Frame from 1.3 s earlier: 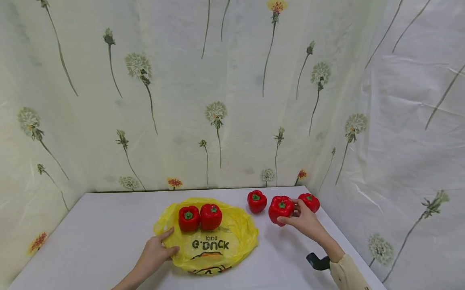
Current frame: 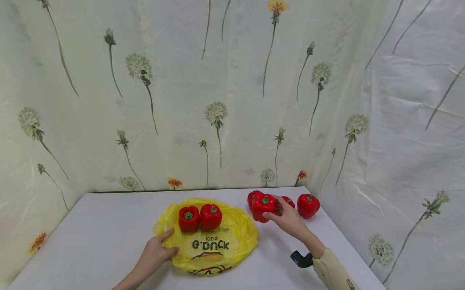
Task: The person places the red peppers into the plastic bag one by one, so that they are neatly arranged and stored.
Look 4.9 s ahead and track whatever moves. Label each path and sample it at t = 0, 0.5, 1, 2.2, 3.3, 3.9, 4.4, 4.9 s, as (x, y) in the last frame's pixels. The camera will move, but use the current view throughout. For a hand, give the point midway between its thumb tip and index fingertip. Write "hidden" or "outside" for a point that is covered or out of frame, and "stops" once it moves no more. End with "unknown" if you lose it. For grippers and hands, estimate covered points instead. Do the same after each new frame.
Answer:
red bell pepper: (264, 207) (250, 210) (241, 214) (233, 219) stops
right hand: (275, 203) (261, 206) (252, 209) (244, 215) (246, 214) (249, 213) (251, 213) (254, 214)

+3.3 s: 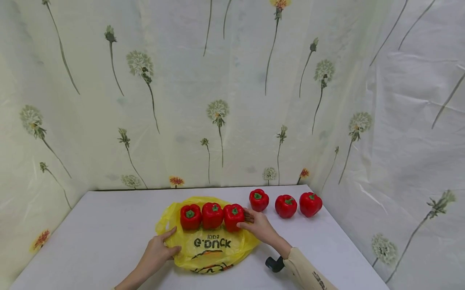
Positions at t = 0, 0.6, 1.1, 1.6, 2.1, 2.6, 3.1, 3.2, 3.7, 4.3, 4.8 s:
right hand: (248, 213) (250, 212) (253, 211) (256, 213) (265, 210) (273, 206) (280, 205) (281, 205) (291, 200) (294, 196) (294, 195)

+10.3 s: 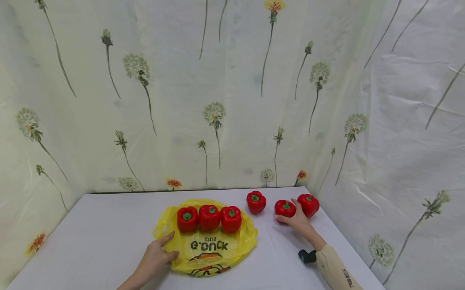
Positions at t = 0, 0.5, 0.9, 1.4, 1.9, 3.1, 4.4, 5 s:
red bell pepper: (285, 210) (286, 211) (285, 211) (287, 211) (287, 208) (277, 204) (250, 212) (232, 223)
right hand: (292, 205) (292, 207) (292, 208) (294, 207) (294, 204) (283, 199) (256, 207) (239, 217)

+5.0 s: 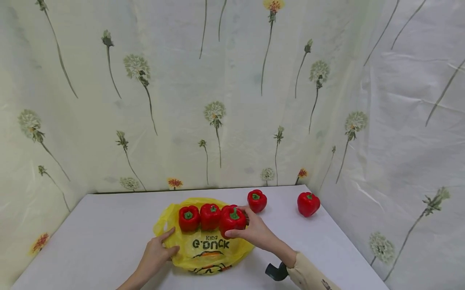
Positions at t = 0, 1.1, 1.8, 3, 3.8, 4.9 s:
red bell pepper: (233, 222) (207, 234) (195, 237) (191, 239) stops
right hand: (240, 216) (216, 229) (205, 234) (201, 236) (204, 237) (217, 230)

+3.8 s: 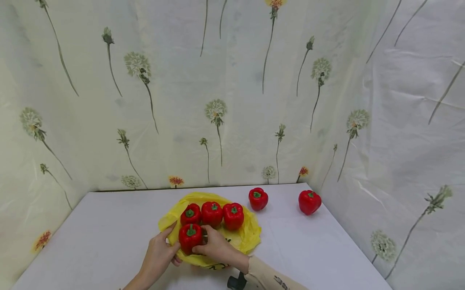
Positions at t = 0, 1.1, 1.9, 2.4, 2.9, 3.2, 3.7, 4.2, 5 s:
right hand: (205, 235) (218, 228) (248, 200) (264, 190) (271, 187) (271, 187) (269, 189) (268, 194) (268, 197)

